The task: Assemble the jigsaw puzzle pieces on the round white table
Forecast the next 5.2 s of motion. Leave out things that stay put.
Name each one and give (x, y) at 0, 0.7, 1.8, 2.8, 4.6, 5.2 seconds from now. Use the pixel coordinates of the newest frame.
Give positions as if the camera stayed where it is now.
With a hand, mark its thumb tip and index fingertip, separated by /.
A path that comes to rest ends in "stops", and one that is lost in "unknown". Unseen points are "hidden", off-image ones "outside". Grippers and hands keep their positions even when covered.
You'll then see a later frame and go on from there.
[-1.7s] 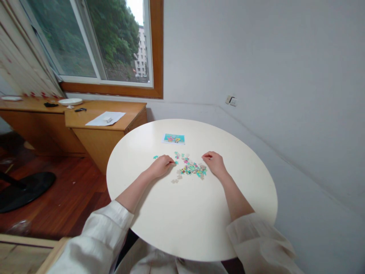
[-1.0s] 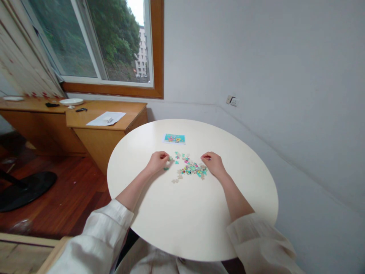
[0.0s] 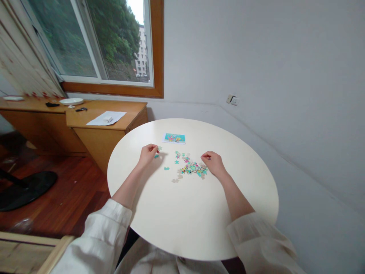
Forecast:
pale green jigsaw piece: (160, 148) (175, 159) (170, 155) (161, 154) (157, 157) hidden
left hand: (158, 148)/(160, 151) (174, 159)/(173, 161) (172, 155)/(170, 157) (163, 154)/(159, 157) (158, 157)/(153, 159) (170, 174)/(168, 172)
right hand: (203, 157)/(202, 159) (184, 160)/(182, 162) (203, 155)/(202, 159) (180, 169)/(179, 168) (170, 172)/(170, 172) (170, 172)/(170, 171)

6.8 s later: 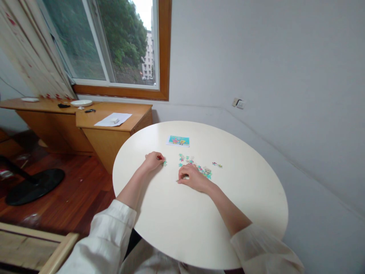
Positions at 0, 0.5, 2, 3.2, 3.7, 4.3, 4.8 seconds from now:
multicolored jigsaw piece with gray back: (178, 181) (174, 179) (176, 172) (175, 172) (175, 173) (175, 174) (180, 164)
left hand: (164, 161)/(164, 162) (167, 160)/(166, 162) (172, 174)/(177, 174) (172, 173)/(174, 173) (173, 173)/(175, 174) (173, 174)/(175, 174) (176, 168)/(174, 169)
right hand: (178, 182)/(181, 181) (175, 179)/(177, 182) (179, 174)/(178, 174) (178, 174)/(178, 174) (176, 175)/(177, 173) (176, 176)/(176, 174) (183, 164)/(181, 165)

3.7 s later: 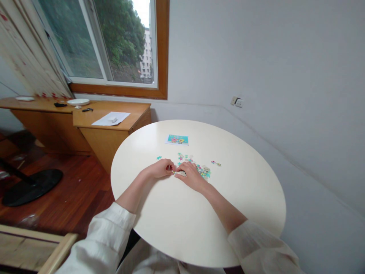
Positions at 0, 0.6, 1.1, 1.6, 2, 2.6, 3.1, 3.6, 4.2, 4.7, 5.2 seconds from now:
multicolored jigsaw piece with gray back: (175, 173) (174, 174) (179, 163) (216, 165) (216, 167) hidden hidden hidden hidden hidden hidden
green patterned jigsaw piece: hidden hidden hidden hidden hidden hidden (203, 169) (202, 167) (204, 163) stops
left hand: (172, 173)/(174, 174) (173, 174)/(174, 174) (175, 168)/(173, 168) (172, 168)/(171, 169) (170, 168)/(168, 168) (172, 168)/(170, 168) stops
right hand: (175, 175)/(177, 173) (175, 176)/(176, 174) (182, 164)/(180, 165) (218, 165)/(217, 163) (215, 167)/(218, 165) (204, 166)/(205, 167) (200, 172)/(200, 169) (200, 169)/(199, 171) (201, 165)/(200, 167) (201, 164)/(200, 165) (202, 163)/(201, 162)

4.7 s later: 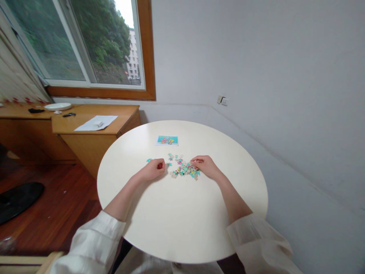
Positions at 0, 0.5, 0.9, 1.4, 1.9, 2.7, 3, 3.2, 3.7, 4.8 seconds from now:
green patterned jigsaw piece: (190, 162) (191, 160) (203, 153) (208, 160) stops
pale patterned jigsaw piece: hidden hidden hidden hidden (173, 176) (174, 176) (174, 175) (174, 173) (179, 169) (183, 162)
left hand: (163, 170)/(162, 171) (163, 170)/(162, 171) (162, 170)/(163, 171) (163, 171)/(163, 171) (162, 171)/(162, 171) (174, 176)/(174, 170) (173, 177)/(174, 172) (171, 177)/(174, 173) (172, 173)/(171, 173) (173, 171)/(170, 174)
right hand: (191, 163)/(190, 164) (191, 162)/(191, 161) (204, 155)/(202, 153) (210, 158)/(208, 158) (211, 158)/(209, 156) (178, 174)/(176, 169) (180, 173)/(177, 171) (180, 173)/(177, 170) (181, 169)/(178, 171) (185, 163)/(183, 163)

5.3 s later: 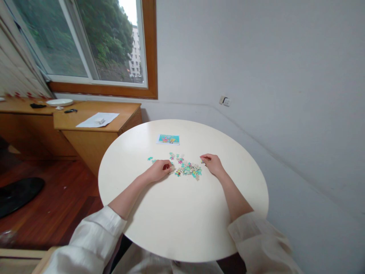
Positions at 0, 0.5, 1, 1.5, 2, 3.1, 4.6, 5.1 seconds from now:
yellow and dark jigsaw piece: (178, 172) (178, 172) (178, 172) (178, 172) (179, 172) (176, 169) (215, 167) (215, 167)
right hand: (202, 158)/(200, 159) (201, 162)/(201, 160) (202, 159)/(200, 160) (182, 172)/(178, 168) (181, 174)/(179, 171) (177, 171)/(179, 172) (214, 166)/(215, 164) (210, 158)/(209, 158)

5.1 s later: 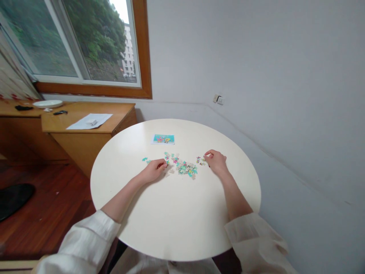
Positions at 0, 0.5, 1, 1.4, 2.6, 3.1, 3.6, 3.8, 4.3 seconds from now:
teal patterned jigsaw piece: (168, 162) (170, 166) (193, 154) (210, 160) hidden hidden hidden (210, 161) (210, 161)
right hand: (205, 156)/(204, 156) (171, 167)/(169, 167) (195, 152)/(193, 155) (211, 158)/(211, 161) (197, 159)/(197, 160) (196, 159)/(196, 160) (192, 158)/(191, 159) (183, 162)/(182, 163) (172, 171)/(170, 172)

